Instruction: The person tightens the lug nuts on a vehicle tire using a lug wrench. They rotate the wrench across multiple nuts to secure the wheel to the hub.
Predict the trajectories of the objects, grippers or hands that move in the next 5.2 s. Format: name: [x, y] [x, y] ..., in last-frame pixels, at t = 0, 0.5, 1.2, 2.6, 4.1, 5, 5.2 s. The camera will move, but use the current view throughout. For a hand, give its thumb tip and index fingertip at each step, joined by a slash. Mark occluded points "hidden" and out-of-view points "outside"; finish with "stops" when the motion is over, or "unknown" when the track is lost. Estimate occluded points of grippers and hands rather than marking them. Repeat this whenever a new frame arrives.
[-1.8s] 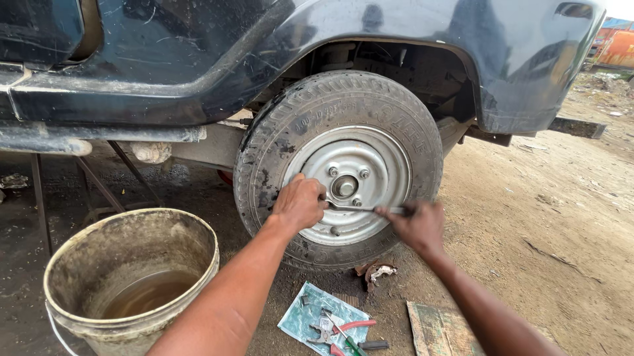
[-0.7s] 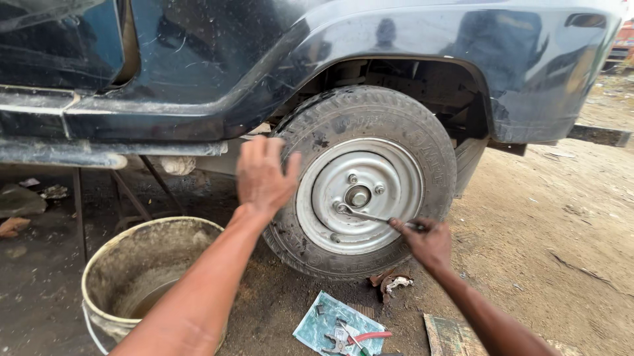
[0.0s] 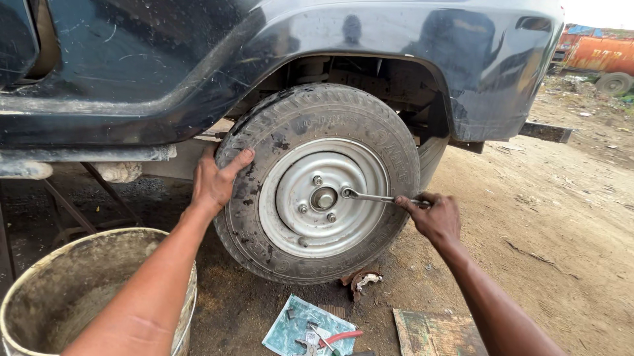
metal lug wrench: [386, 199] [381, 194] [332, 221] [347, 256] [350, 209] [367, 223] [368, 218]
left hand: [250, 157]/[229, 150] [247, 222]/[207, 203] [240, 207]/[196, 199] [258, 145]/[219, 150] [206, 240]/[217, 231] [204, 201]/[217, 216] [203, 216]/[222, 217]
right hand: [400, 205]/[416, 207] [390, 199]/[408, 208] [340, 235]/[331, 259] [353, 262]/[354, 291] [368, 221]/[381, 226] [384, 229]/[400, 232] [386, 222]/[402, 218]

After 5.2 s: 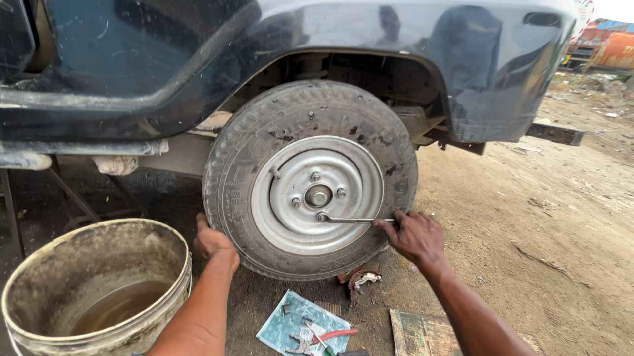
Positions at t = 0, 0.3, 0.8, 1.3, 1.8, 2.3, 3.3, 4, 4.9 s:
metal lug wrench: [363, 220] [351, 243] [360, 236] [348, 214] [351, 210] [345, 198] [359, 212] [360, 155] [363, 192]
left hand: [197, 214]/[217, 216] [197, 201]/[212, 213] [187, 181]/[196, 198] [204, 152]/[205, 173] [206, 153]/[207, 173] [207, 154]/[213, 169] [224, 152]/[223, 156] [222, 149]/[222, 157] [230, 141]/[228, 147]
right hand: [380, 224]/[398, 220] [359, 248]/[369, 255] [372, 242]/[391, 252] [355, 213]/[382, 203] [358, 206]/[383, 189] [352, 188]/[378, 167] [367, 215]/[390, 199] [372, 153]/[398, 139] [375, 186]/[405, 194]

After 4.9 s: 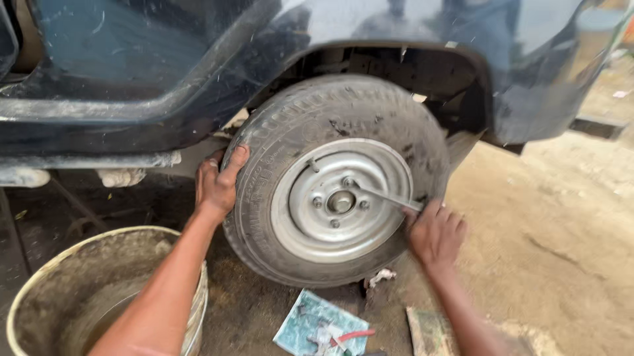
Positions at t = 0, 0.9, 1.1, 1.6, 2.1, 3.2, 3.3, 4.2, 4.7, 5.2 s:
metal lug wrench: [390, 199] [414, 211] [410, 211] [407, 211] [383, 210] [326, 279] [361, 267] [403, 256] [402, 238] [407, 243]
vehicle wheel with black tire and silver rim: [341, 201] [343, 208] stops
left hand: [248, 146]/[242, 150] [242, 152]/[228, 136] [257, 126]/[237, 118] [266, 123]/[246, 125] [271, 272]/[277, 279] [322, 214]/[308, 219] [332, 214]/[318, 227] [331, 185]/[312, 198] [328, 195]/[323, 206] [315, 206]/[310, 217]
right hand: [405, 194]/[437, 201] [429, 221]/[455, 218] [426, 221]/[451, 216] [423, 220]/[447, 214] [399, 226]/[414, 234] [332, 250]/[339, 225] [358, 243]/[365, 221] [387, 222]/[389, 210] [369, 212]/[375, 208] [372, 219]/[380, 207]

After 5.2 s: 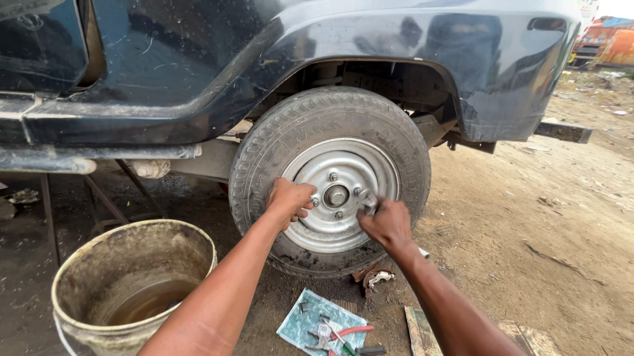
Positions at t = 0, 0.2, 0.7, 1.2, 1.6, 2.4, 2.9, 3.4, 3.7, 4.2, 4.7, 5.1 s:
metal lug wrench: [393, 225] [398, 236] [395, 227] [410, 229] [395, 214] [407, 218] [420, 167] [393, 212] [393, 221] [380, 223] [385, 231] [386, 209]
left hand: [313, 190]/[308, 199] [313, 191]/[308, 200] [318, 197]/[312, 216] [319, 208]/[319, 199] [311, 206]/[314, 200] [311, 204]/[312, 201] [268, 157]/[251, 147] [273, 154]/[247, 148] [272, 155]/[246, 148] [267, 141]/[226, 133] [251, 145]/[235, 151] [224, 152]/[241, 154]
right hand: [363, 204]/[371, 195] [362, 216]/[372, 212] [363, 214]/[368, 205] [365, 202]/[384, 193] [362, 198]/[367, 183] [361, 193]/[373, 190] [376, 185]/[367, 180] [367, 199]/[377, 193] [369, 196]/[378, 200] [367, 200]/[380, 204] [367, 199]/[379, 207] [415, 221]/[418, 241]

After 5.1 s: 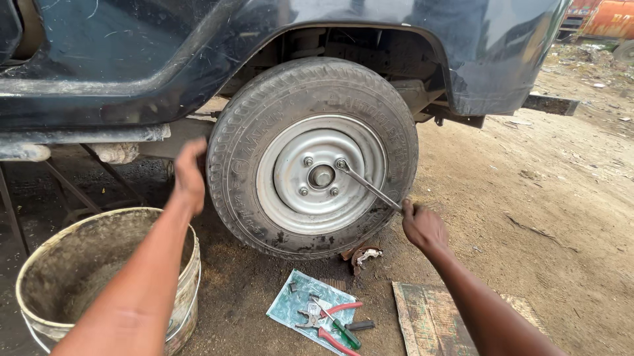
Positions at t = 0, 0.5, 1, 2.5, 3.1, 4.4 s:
metal lug wrench: [374, 189] [375, 188] [353, 200] [357, 210] [339, 231] [364, 191]
left hand: [199, 133]/[219, 135] [212, 144]/[229, 151] [205, 177]/[226, 177] [215, 154]/[224, 157] [209, 204]/[219, 205] [226, 137]/[219, 144]
right hand: [404, 200]/[407, 220] [409, 203]/[405, 226] [372, 224]/[368, 242] [370, 220]/[384, 226] [348, 246]/[350, 256] [369, 192]/[391, 181]

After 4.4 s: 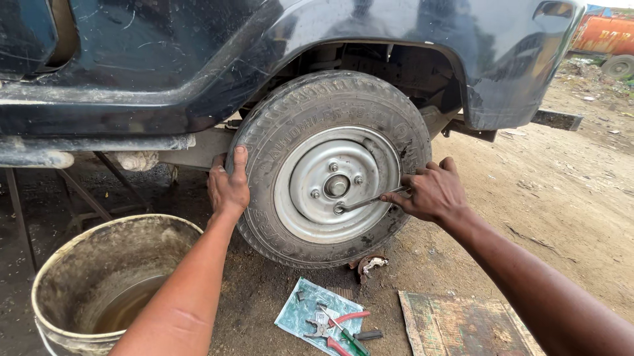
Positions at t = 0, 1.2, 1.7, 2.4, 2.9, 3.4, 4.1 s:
metal lug wrench: [376, 200] [372, 188] [376, 206] [375, 152] [372, 153] [376, 169] [387, 157]
left hand: [242, 146]/[231, 152] [245, 147]/[241, 147] [249, 133]/[242, 135] [271, 110]/[234, 108] [272, 115]/[242, 115] [287, 98]/[247, 97] [346, 82]/[294, 99]
right hand: [382, 200]/[402, 190] [382, 185]/[413, 170] [386, 208]/[402, 204] [387, 149]/[414, 141] [386, 150]/[419, 139] [391, 171]/[410, 169] [400, 152]/[424, 143]

